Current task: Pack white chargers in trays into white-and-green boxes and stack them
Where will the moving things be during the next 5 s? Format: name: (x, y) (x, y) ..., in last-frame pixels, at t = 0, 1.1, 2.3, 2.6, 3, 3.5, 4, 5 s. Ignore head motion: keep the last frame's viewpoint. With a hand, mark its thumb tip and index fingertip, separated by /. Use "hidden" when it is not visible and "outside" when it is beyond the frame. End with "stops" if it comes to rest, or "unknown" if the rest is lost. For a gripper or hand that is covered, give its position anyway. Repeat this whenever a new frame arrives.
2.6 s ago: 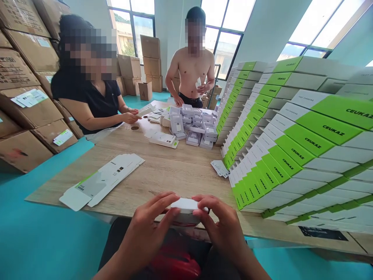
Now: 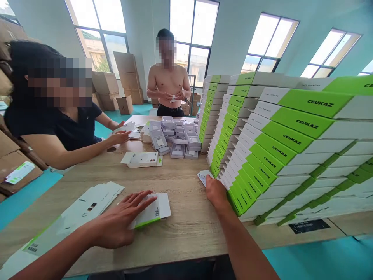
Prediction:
white-and-green box: (148, 211) (115, 234) hidden hidden (113, 192) (134, 211) (148, 207) (177, 242)
tray with white charger: hidden hidden (176, 151) (172, 177) (188, 187) (181, 210) (182, 202) (176, 217)
left hand: (130, 232)/(157, 198) (133, 247)/(160, 201) unknown
right hand: (205, 181)/(206, 180) (154, 201)/(157, 200) (171, 156)/(173, 154) (171, 189)/(170, 183) (195, 189)/(194, 187) (206, 205)/(196, 204) (206, 198)/(195, 195) (186, 237)/(196, 207)

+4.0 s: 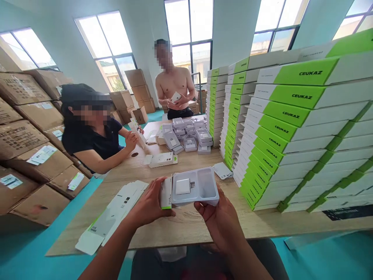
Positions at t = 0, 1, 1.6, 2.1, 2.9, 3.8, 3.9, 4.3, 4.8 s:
white-and-green box: (167, 193) (192, 219) (192, 229) (192, 230) (195, 233) (339, 30) (316, 49) (312, 49) (312, 49)
tray with white charger: (194, 187) (191, 202) hidden hidden hidden hidden hidden hidden hidden
left hand: (173, 214)/(167, 179) (183, 216)/(177, 200) (172, 234)/(178, 229) (180, 229)/(185, 220) (176, 241)/(183, 227) unknown
right hand: (214, 182)/(206, 181) (203, 218)/(208, 192) (211, 230)/(202, 230) (199, 225)/(198, 226) (207, 238)/(198, 229) (337, 37)/(364, 12) (330, 29)/(348, 23) (198, 216)/(191, 208) (221, 172)/(219, 170)

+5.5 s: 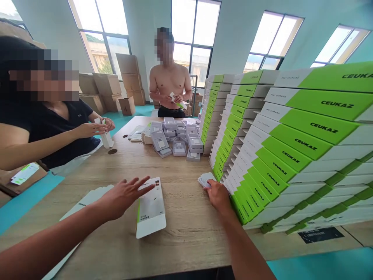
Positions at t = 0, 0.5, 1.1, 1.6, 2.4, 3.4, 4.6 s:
white-and-green box: (150, 206) (155, 182) (144, 183) (133, 185) (143, 193) (153, 206) (157, 216)
tray with white charger: hidden hidden (190, 154) (177, 148) (184, 185) (203, 211) (196, 220)
small instruction card: (206, 180) (194, 185) hidden hidden hidden hidden hidden
left hand: (133, 198)/(156, 186) (149, 205)/(159, 171) unknown
right hand: (206, 187)/(205, 187) (198, 179)/(195, 183) (169, 167)/(170, 170) (172, 154)/(173, 150) (202, 176)/(193, 174) (228, 201)/(215, 194) (209, 202)/(209, 202)

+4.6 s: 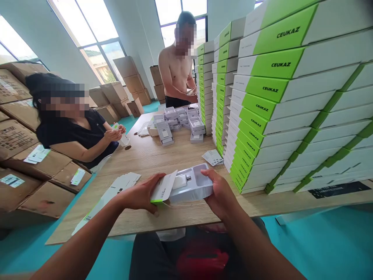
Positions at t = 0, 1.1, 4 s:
white-and-green box: (164, 188) (181, 208) hidden
tray with white charger: (190, 184) (179, 203) hidden
left hand: (159, 214)/(166, 176) (166, 219)/(167, 204) unknown
right hand: (200, 169)/(202, 170) (196, 215)/(189, 204) (196, 181)/(200, 167)

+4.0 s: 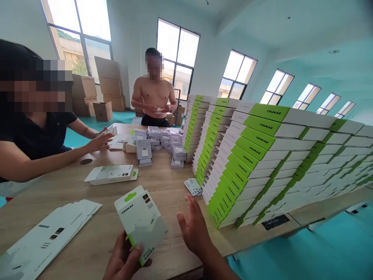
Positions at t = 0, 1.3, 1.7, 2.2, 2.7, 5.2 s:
white-and-green box: (112, 173) (112, 173) (112, 173) (112, 173) (112, 173) (130, 213)
stack of instruction cards: (194, 186) (180, 194) (166, 206) (165, 206) (166, 205) (171, 210)
right hand: (178, 217)/(183, 199) (174, 201)/(177, 194) (165, 220)/(164, 210) (163, 220)/(165, 211) (160, 222)/(164, 210) (183, 195)/(181, 193)

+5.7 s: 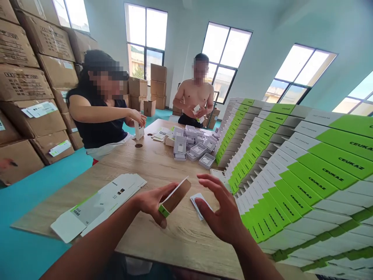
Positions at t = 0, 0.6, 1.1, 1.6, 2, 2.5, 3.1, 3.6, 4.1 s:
white-and-green box: (175, 198) (177, 212) (179, 200) (177, 244) (176, 192) (159, 167) (166, 181) (167, 179) (179, 194)
tray with white charger: (207, 160) (207, 160) (207, 160) (207, 160) (207, 160) (196, 164) (170, 167) (195, 204) (192, 206)
left hand: (166, 232)/(189, 192) (167, 251)/(186, 196) (178, 234)/(184, 192) outside/(173, 243) (174, 205)/(176, 199) (164, 174)/(161, 174) (163, 186)/(168, 168) (166, 187)/(170, 172) (175, 204)/(182, 190)
right hand: (194, 201)/(192, 182) (188, 186)/(188, 191) (178, 224)/(177, 213) (167, 221)/(178, 217) (191, 161)/(186, 172) (182, 175)/(183, 169) (173, 177)/(173, 168) (203, 222)/(195, 198) (182, 219)/(193, 183)

